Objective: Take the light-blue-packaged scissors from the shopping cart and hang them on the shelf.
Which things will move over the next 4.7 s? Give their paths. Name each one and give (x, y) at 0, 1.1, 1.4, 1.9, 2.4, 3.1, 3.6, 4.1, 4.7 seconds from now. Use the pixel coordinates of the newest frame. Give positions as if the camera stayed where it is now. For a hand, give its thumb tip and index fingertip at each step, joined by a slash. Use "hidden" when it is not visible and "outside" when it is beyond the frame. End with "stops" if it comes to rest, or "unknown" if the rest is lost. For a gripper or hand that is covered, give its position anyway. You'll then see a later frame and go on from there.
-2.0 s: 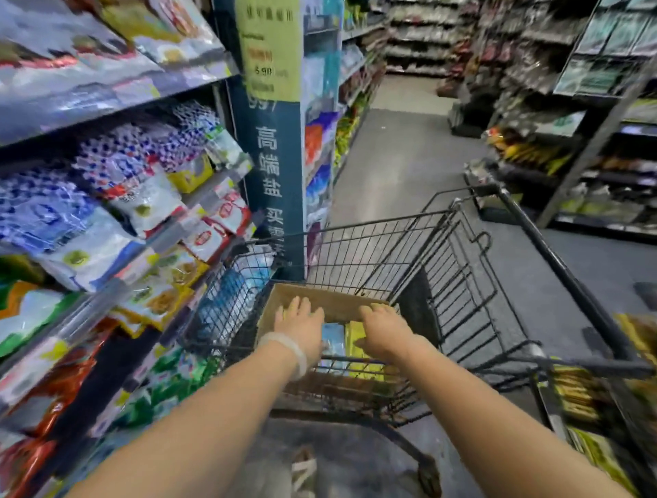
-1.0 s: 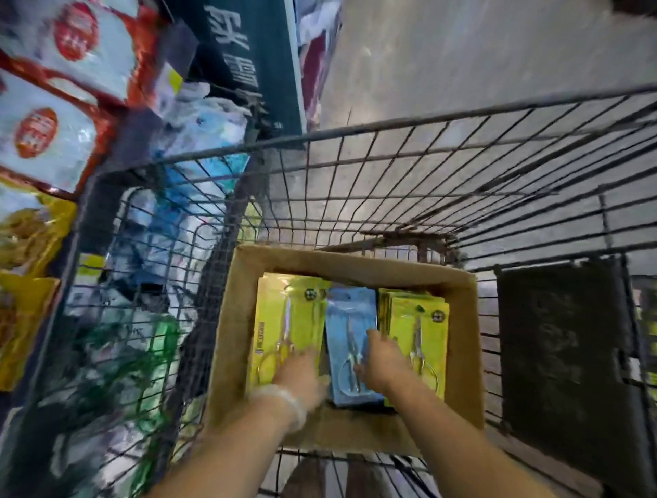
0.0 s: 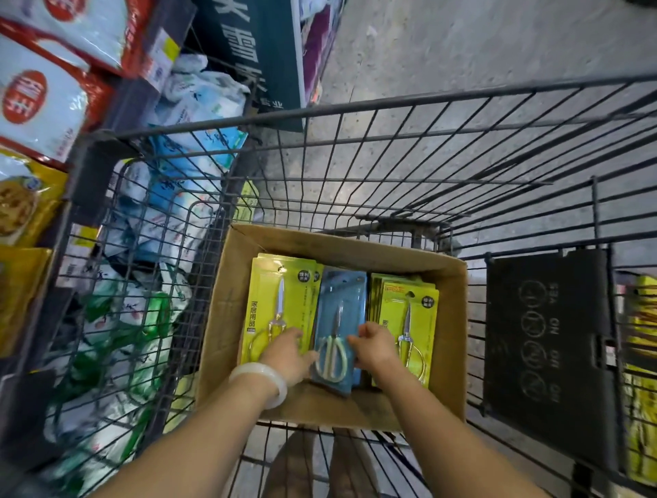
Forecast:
light-blue-packaged scissors: (338, 331) (279, 316) (266, 314) (190, 377) hidden hidden hidden hidden hidden
light-blue-packaged scissors: hidden (338, 325) (369, 339) (327, 347) hidden hidden hidden hidden hidden
left hand: (316, 347)/(301, 326) (281, 336)/(269, 324) (267, 334)/(257, 322) (206, 416)/(203, 392) unknown
right hand: (347, 336)/(353, 337) (331, 336)/(351, 335) (366, 353)/(373, 343) (339, 345)/(345, 360) unknown

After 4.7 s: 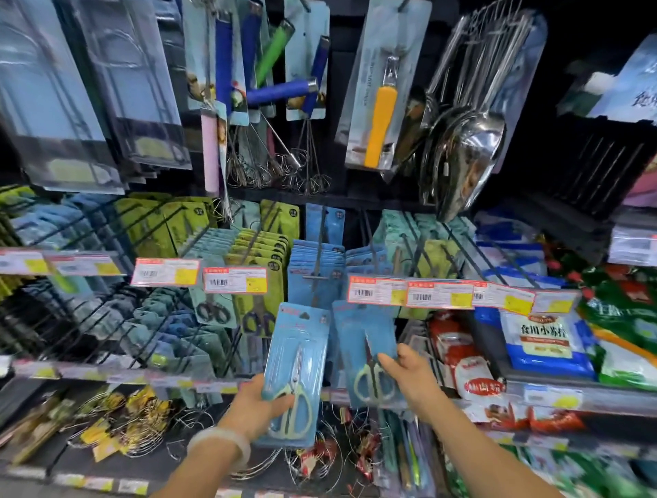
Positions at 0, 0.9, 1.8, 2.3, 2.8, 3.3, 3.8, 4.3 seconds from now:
light-blue-packaged scissors: (296, 375) (327, 376) (368, 343) (364, 328) (366, 335) (373, 341) (369, 338) (363, 331)
light-blue-packaged scissors: (368, 351) (366, 317) hidden hidden hidden hidden hidden hidden
left hand: (300, 397)/(288, 384) (324, 401)/(320, 384) (364, 357)/(348, 348) (358, 343)/(348, 341) (363, 350)/(352, 356) (373, 354)/(362, 362) (366, 351)/(354, 358) (361, 343)/(351, 338)
right hand: (375, 359)/(379, 365) (374, 336)/(377, 350) (377, 337)/(377, 337) (374, 326)/(378, 326) (373, 333)/(373, 332) (381, 334)/(376, 326) (377, 333)/(377, 330) (374, 326)/(380, 318)

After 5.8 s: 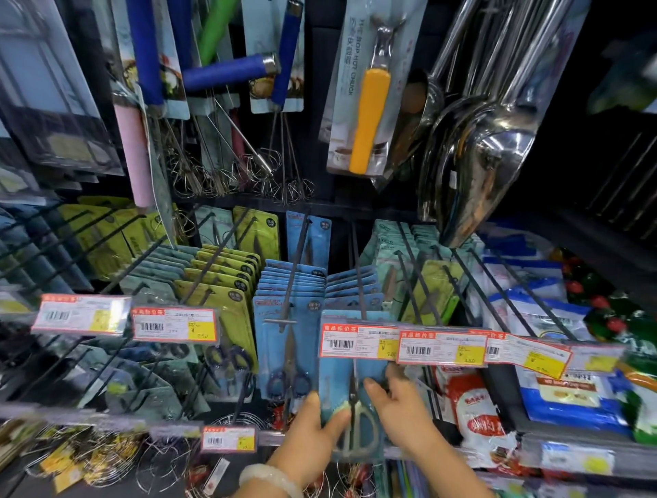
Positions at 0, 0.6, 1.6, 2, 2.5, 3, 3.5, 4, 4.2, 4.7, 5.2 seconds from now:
light-blue-packaged scissors: (353, 384) (348, 326) hidden hidden hidden hidden hidden hidden hidden hidden hidden
left hand: (349, 405)/(344, 395) (335, 368)/(321, 362) outside unknown
right hand: (362, 380)/(361, 373) (366, 348)/(370, 350) outside unknown

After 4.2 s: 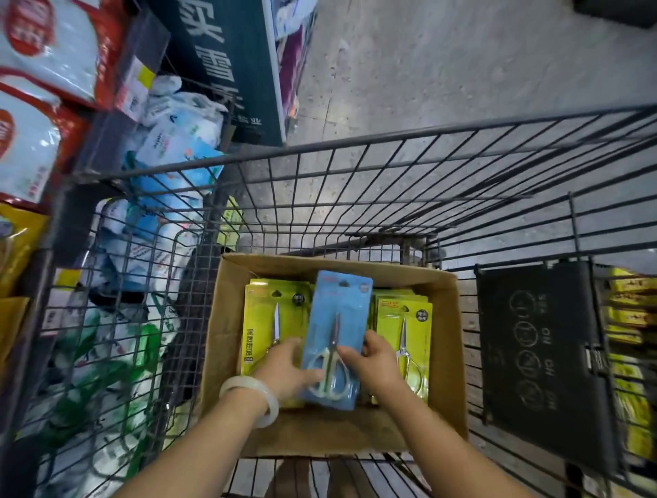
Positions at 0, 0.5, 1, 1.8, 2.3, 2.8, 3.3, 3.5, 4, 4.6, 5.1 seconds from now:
light-blue-packaged scissors: (336, 339) (284, 341) (271, 345) (266, 366) hidden hidden hidden hidden hidden hidden hidden
light-blue-packaged scissors: hidden (339, 341) (332, 341) (366, 351) outside hidden hidden hidden hidden hidden hidden
left hand: (324, 372)/(308, 347) (289, 358)/(275, 342) (276, 363)/(263, 349) (275, 384)/(259, 360) outside unknown
right hand: (338, 347)/(343, 335) (339, 361)/(354, 352) (317, 359)/(354, 350) (360, 377)/(374, 350) outside unknown

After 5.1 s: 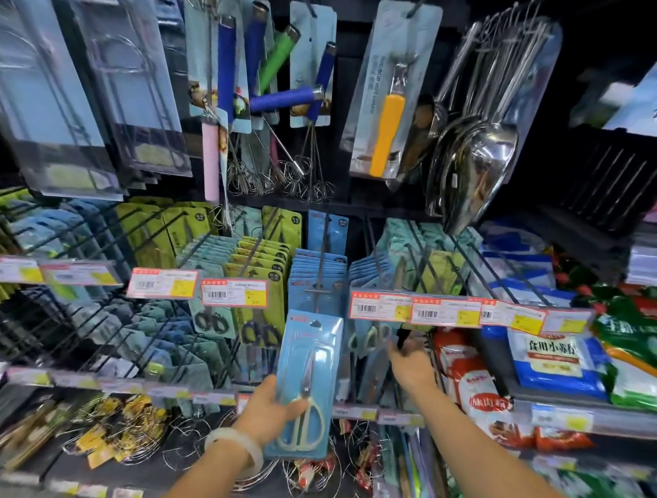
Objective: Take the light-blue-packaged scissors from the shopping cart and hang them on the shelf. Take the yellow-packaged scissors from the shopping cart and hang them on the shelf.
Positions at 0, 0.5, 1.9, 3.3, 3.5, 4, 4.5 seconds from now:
light-blue-packaged scissors: (307, 383) (372, 365) (361, 315) hidden hidden hidden hidden
left hand: (309, 405)/(304, 385) (359, 385)/(360, 380) (411, 447)/(418, 397) outside outside outside outside
right hand: (386, 339)/(396, 351) (383, 381)/(382, 366) (441, 471)/(457, 453) unknown

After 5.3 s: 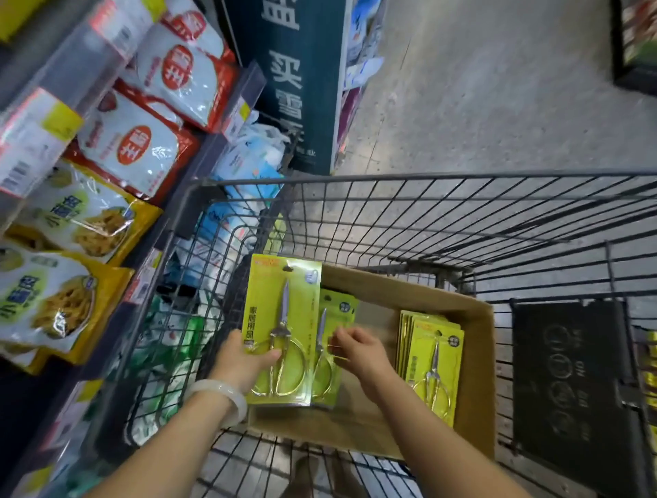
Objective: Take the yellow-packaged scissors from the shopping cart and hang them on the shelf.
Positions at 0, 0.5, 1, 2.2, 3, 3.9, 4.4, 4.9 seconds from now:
yellow-packaged scissors: (280, 331) (261, 327) (256, 332) hidden hidden hidden hidden hidden
yellow-packaged scissors: (327, 347) (318, 346) (344, 344) hidden hidden hidden hidden hidden
left hand: (282, 351)/(242, 327) (245, 344)/(225, 329) (237, 357)/(207, 334) unknown
right hand: (335, 333)/(333, 338) (307, 359)/(323, 353) (353, 366)/(353, 352) unknown

